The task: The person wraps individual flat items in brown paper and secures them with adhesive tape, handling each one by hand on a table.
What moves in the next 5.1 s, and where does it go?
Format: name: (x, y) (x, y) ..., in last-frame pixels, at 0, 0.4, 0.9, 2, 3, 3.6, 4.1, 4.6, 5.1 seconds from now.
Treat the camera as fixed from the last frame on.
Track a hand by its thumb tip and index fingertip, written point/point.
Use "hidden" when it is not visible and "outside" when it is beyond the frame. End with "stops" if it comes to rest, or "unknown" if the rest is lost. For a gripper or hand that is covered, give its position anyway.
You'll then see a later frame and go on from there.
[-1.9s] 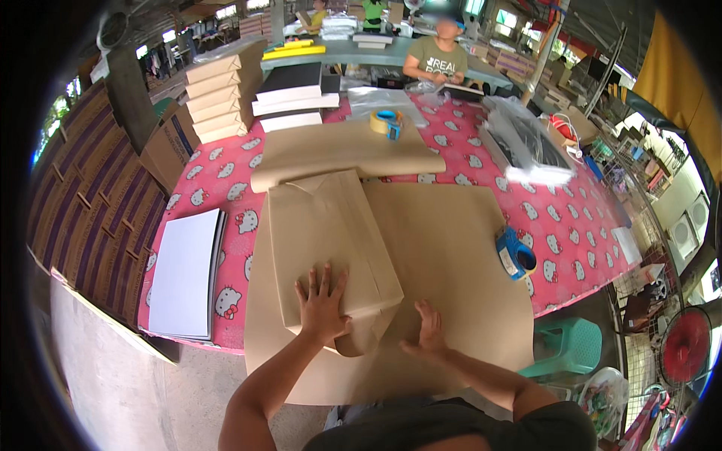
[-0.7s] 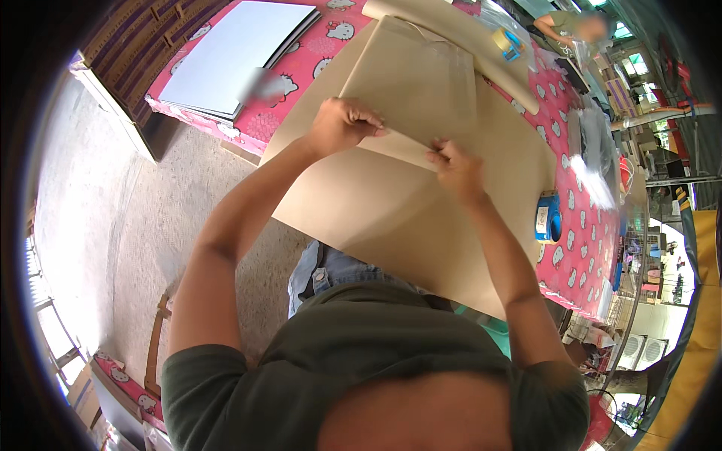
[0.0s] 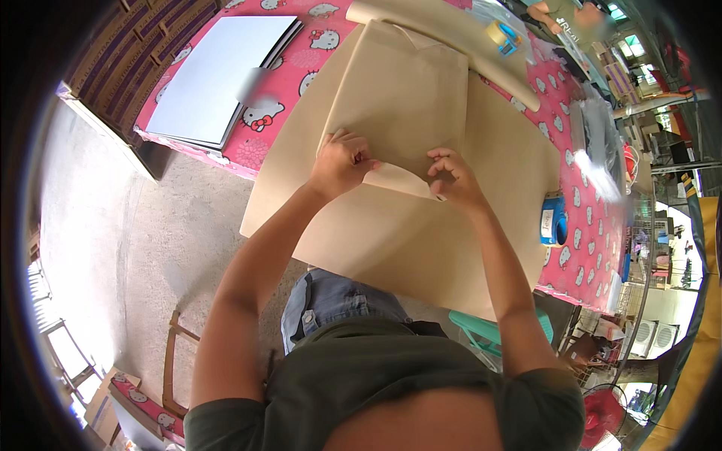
brown paper-wrapped package: (400, 107) (401, 109) (381, 107) (389, 100) (392, 92) (392, 92) (392, 92) (392, 92) (395, 98)
blue tape dispenser with white label: (553, 221) (553, 221) (552, 218) (457, 206) (535, 276) (529, 403) (511, 297) (480, 261) (488, 290)
left hand: (375, 164)/(360, 163) (369, 160)/(356, 152) (352, 152)/(311, 111) (366, 154)/(329, 110) (426, 171)/(414, 148) (408, 210)/(412, 206) (331, 135)/(326, 133) (320, 130)/(284, 104) (371, 124)/(352, 101)
right hand: (420, 183)/(432, 173) (413, 177)/(436, 158) (539, 225)/(563, 212) (471, 182)/(447, 149) (541, 238)/(542, 200) (502, 275)/(494, 232) (466, 198)/(452, 157) (444, 171)/(422, 138) (467, 169)/(441, 142)

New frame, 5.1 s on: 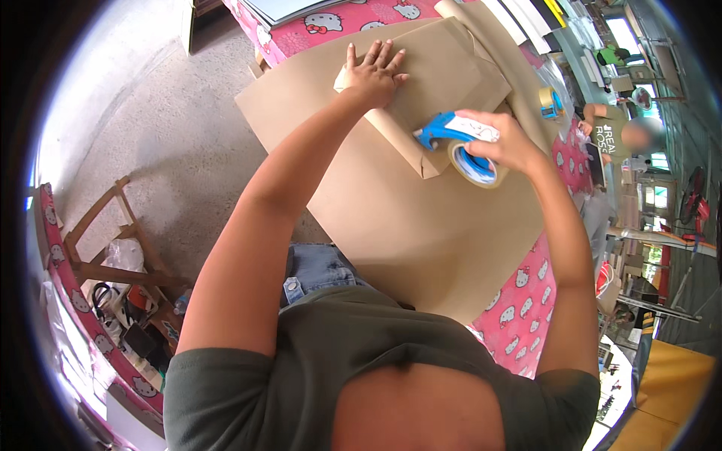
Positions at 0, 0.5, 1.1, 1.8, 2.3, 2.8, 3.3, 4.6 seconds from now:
brown paper-wrapped package: (434, 85) (431, 111) (428, 90) (405, 110) (513, 97) (495, 105) (506, 132) (385, 272)
blue tape dispenser with white label: (465, 142) (439, 87) (518, 212) (514, 226) stops
left hand: (404, 76)/(401, 52) (420, 82)/(420, 58) (399, 71)/(390, 45) (429, 24)/(421, 24) outside (478, 19)/(493, 10) (486, 30)/(501, 20) (492, 210)/(497, 208)
right hand: (467, 143)/(457, 113) (429, 86)/(433, 91) (490, 221)/(514, 204) (491, 134)/(480, 137) (534, 166)/(552, 169) (566, 38)/(589, 4) outside (499, 359)/(497, 340)

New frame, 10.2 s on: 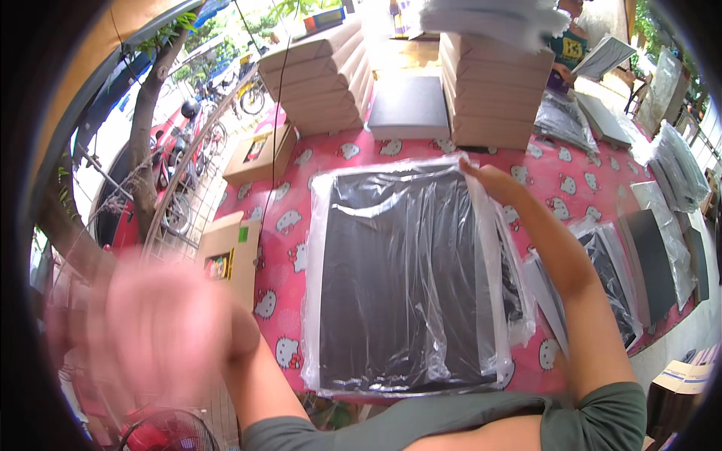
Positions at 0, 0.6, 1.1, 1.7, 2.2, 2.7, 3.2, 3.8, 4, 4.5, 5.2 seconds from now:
stack of black boards in clear plastic: (404, 276) (385, 280) (433, 316) (660, 371) hidden hidden hidden hidden hidden hidden hidden
left hand: (128, 281)/(102, 246) (326, 186)/(329, 189) (323, 267)/(316, 250) (593, 367)/(586, 356) outside unknown
right hand: (462, 162)/(472, 186) (427, 154)/(435, 157) (635, 411)/(647, 342) unknown

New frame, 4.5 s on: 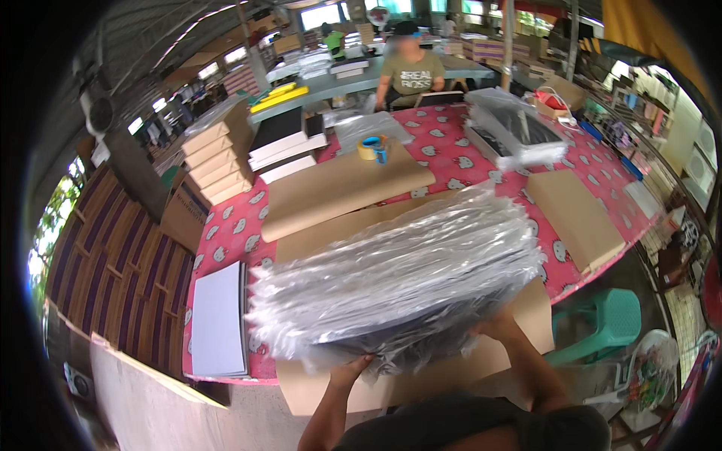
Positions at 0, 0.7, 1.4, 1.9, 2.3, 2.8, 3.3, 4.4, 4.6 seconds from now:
stack of black boards in clear plastic: (395, 282) (386, 265) (396, 280) (403, 297) (408, 301) (406, 311) stops
left hand: (370, 353)/(360, 342) (345, 335)/(335, 322) (372, 336)/(357, 323) (366, 294)/(356, 306) (368, 299)/(368, 317) (345, 327)/(332, 308) (359, 376)/(353, 372) (338, 388)/(322, 383) (312, 411)/(297, 414)
right hand: (462, 341)/(472, 300) (461, 306)/(468, 269) (452, 315)/(457, 287) (442, 276)/(442, 278) (440, 281)/(443, 287) (467, 268)/(473, 252) (483, 332)/(481, 329) (465, 257)/(465, 231) (461, 248)/(461, 223)

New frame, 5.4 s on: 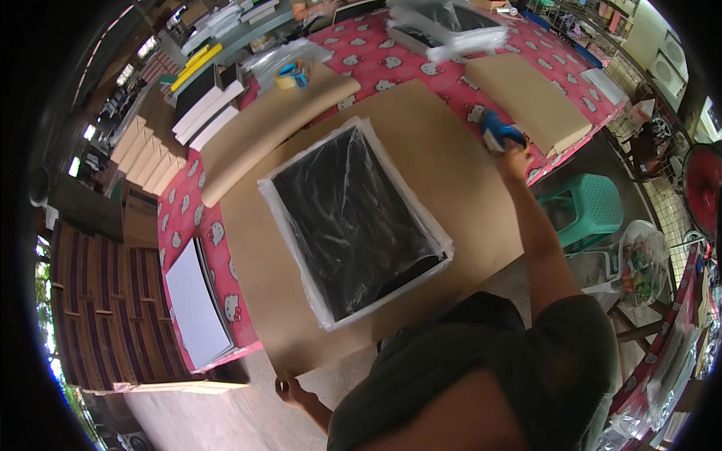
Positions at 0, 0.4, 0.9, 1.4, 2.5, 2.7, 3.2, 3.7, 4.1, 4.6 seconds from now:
large brown paper sheet: (367, 225) (369, 241) (376, 249) (374, 249) (365, 240) (365, 252) (375, 227) (373, 222) (371, 223) (367, 222)
left hand: (285, 368)/(278, 371) (274, 380)/(271, 383) (255, 368)/(253, 367) (261, 359)/(256, 357) (268, 389)/(268, 391) (270, 391)/(264, 391) (363, 314)/(379, 307) (349, 291)/(361, 288) (350, 293)/(360, 285) (367, 300)/(370, 290)
right hand: (498, 151)/(507, 136) (519, 196)/(533, 185) (540, 215)/(547, 212) (539, 212)/(533, 203) (561, 194)/(546, 179) (567, 185)/(552, 173) (559, 188)/(548, 179) (553, 189)/(536, 176) (541, 190)/(525, 172) (540, 192)/(523, 179)

